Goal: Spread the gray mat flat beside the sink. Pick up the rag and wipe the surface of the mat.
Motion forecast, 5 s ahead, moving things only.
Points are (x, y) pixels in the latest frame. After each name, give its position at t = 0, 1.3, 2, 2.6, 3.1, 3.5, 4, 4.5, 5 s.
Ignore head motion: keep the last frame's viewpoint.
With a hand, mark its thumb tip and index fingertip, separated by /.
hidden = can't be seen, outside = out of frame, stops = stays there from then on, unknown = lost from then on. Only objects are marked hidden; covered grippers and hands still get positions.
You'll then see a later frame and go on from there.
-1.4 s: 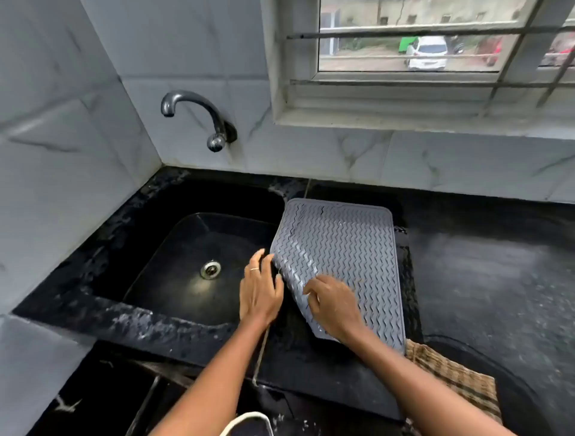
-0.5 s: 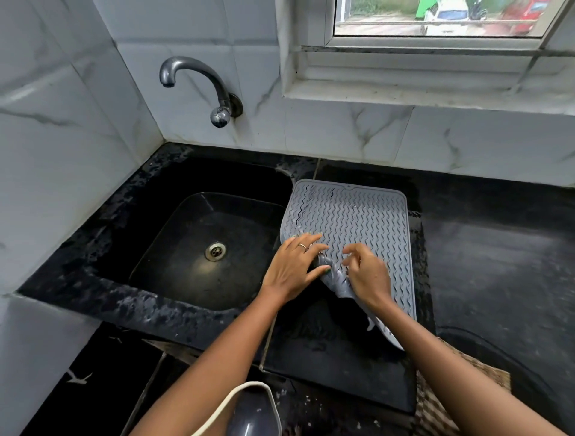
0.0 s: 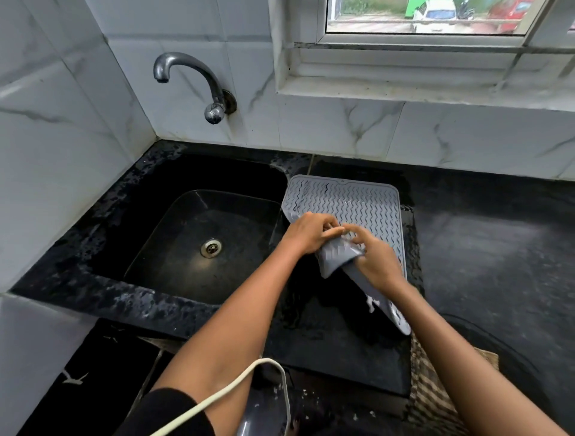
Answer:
gray ribbed silicone mat: (345, 232) (337, 244) stops
brown checkered rag: (442, 385) (442, 385) (494, 415) (507, 367) (384, 264) (373, 228) (366, 223) (382, 194) (370, 134)
left hand: (344, 229)/(335, 233) (334, 277)/(329, 253) (448, 350)/(428, 316) (393, 273)/(392, 269) (324, 290)/(344, 275) (323, 225)/(319, 208) (355, 252)/(345, 223) (354, 206)/(370, 213) (338, 206)/(329, 188)
right hand: (357, 253)/(344, 223) (341, 278)/(338, 270) (470, 359)/(476, 346) (428, 283)/(431, 274) (372, 285)/(365, 280) (372, 217)/(375, 201) (358, 231)/(369, 219) (354, 211)/(356, 211) (360, 187)/(379, 148)

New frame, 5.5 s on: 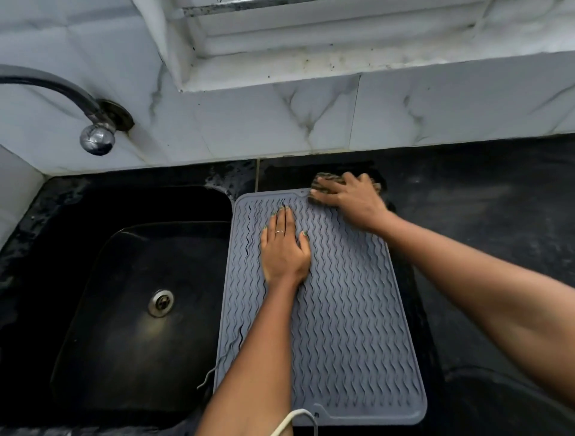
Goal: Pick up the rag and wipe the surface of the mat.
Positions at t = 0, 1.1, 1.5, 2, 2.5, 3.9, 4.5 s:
brown checkered rag: (338, 186) (346, 242) (336, 208) (358, 201) (370, 209) (351, 229) (356, 228)
left hand: (301, 230)/(285, 206) (314, 232)/(312, 207) (315, 231)/(312, 208) (315, 232)/(314, 208) (315, 232)/(313, 207) (316, 234)/(314, 209) (323, 265)/(311, 235)
right hand: (336, 199)/(310, 188) (354, 247)/(341, 239) (343, 202)/(337, 196) (382, 201)/(369, 182) (339, 204)/(346, 182) (341, 241)/(348, 215) (354, 223)/(361, 207)

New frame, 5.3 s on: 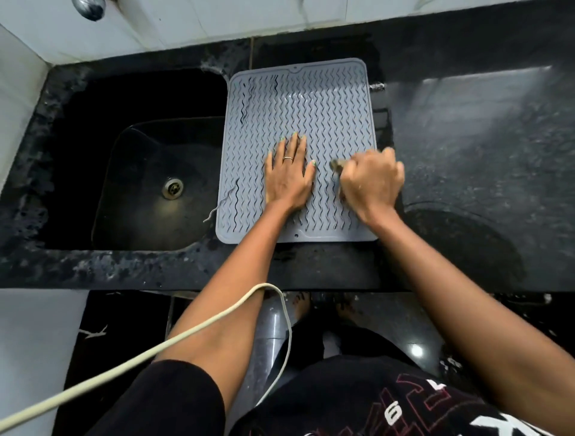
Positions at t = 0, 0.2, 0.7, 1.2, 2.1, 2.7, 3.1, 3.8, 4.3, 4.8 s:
brown checkered rag: (343, 169) (352, 122) (345, 188) (337, 164) (334, 209) (336, 127) (316, 69) (313, 138) (311, 66) (307, 115)
left hand: (311, 160)/(300, 135) (312, 167)/(300, 142) (313, 171)/(301, 146) (311, 175)/(299, 150) (311, 176)/(300, 149) (301, 128)/(295, 108) (295, 89)/(292, 70) (294, 88)/(291, 63) stops
right hand: (354, 162)/(354, 165) (344, 135)/(347, 118) (355, 188)/(357, 183) (339, 177)/(347, 169) (345, 214)/(341, 205) (331, 102)/(323, 112) (306, 76)/(316, 64) (314, 145)/(316, 139) (309, 80)/(314, 69) (312, 102)/(310, 114)

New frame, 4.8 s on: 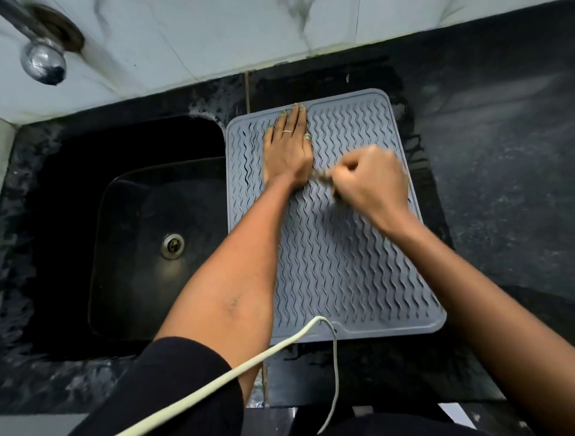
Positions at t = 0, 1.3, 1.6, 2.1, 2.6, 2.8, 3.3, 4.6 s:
brown checkered rag: (331, 179) (335, 213) (342, 196) (338, 236) (334, 202) (336, 252) (349, 289) (322, 155)
left hand: (305, 135)/(299, 103) (317, 182)/(309, 146) (318, 201)/(312, 160) (315, 210)/(313, 169) (314, 227)/(306, 193) (314, 231)/(306, 198) (314, 231)/(307, 197) (277, 144)/(274, 116)
right hand: (337, 165)/(334, 176) (343, 214)/(342, 212) (351, 183)/(341, 185) (352, 244)/(348, 236) (337, 212)/(333, 194) (349, 260)/(344, 250) (355, 288)/(345, 282) (311, 155)/(297, 145)

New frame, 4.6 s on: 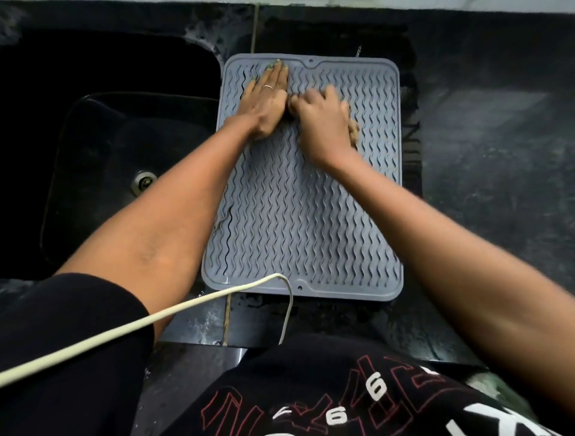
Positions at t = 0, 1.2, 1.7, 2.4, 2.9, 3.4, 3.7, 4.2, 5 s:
brown checkered rag: (322, 117) (292, 164) (286, 138) (290, 156) (284, 214) (312, 283) (319, 238) (329, 202) (321, 195)
left hand: (277, 94)/(279, 63) (278, 84)/(282, 66) (264, 126)/(270, 104) (271, 159)/(268, 125) (273, 167)/(270, 132) (273, 173)/(271, 169) (273, 157)/(275, 167) (321, 187)/(312, 192) (300, 152)/(302, 166)
right hand: (311, 113)/(299, 100) (301, 166)/(283, 153) (282, 137)/(281, 139) (291, 161)/(290, 152) (287, 204)/(285, 213) (295, 284)/(290, 284) (320, 225)/(305, 212) (350, 203)/(328, 163) (332, 206)/(331, 186)

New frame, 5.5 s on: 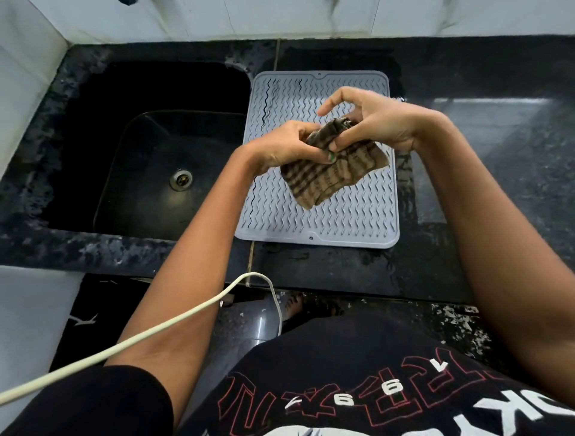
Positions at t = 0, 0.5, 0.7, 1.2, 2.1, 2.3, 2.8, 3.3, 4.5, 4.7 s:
brown checkered rag: (332, 165) (320, 119) (328, 78) (298, 79) (282, 141) (280, 91) (269, 165) (277, 124) (272, 154) (261, 181)
left hand: (332, 160)/(333, 147) (293, 72)/(321, 95) (282, 89)/(290, 92) (272, 88)/(266, 70) (264, 102)/(282, 75) (271, 95)/(280, 88) (267, 90)/(275, 78) (271, 110)/(274, 118) (297, 108)/(283, 131) (295, 99)/(283, 122)
right hand: (333, 148)/(320, 117) (304, 120)/(325, 103) (323, 86)/(334, 59) (291, 95)/(281, 80) (289, 160)/(274, 147) (288, 103)/(280, 89) (275, 172)/(274, 171) (287, 136)/(276, 130) (275, 165)/(260, 157) (269, 186)/(258, 182)

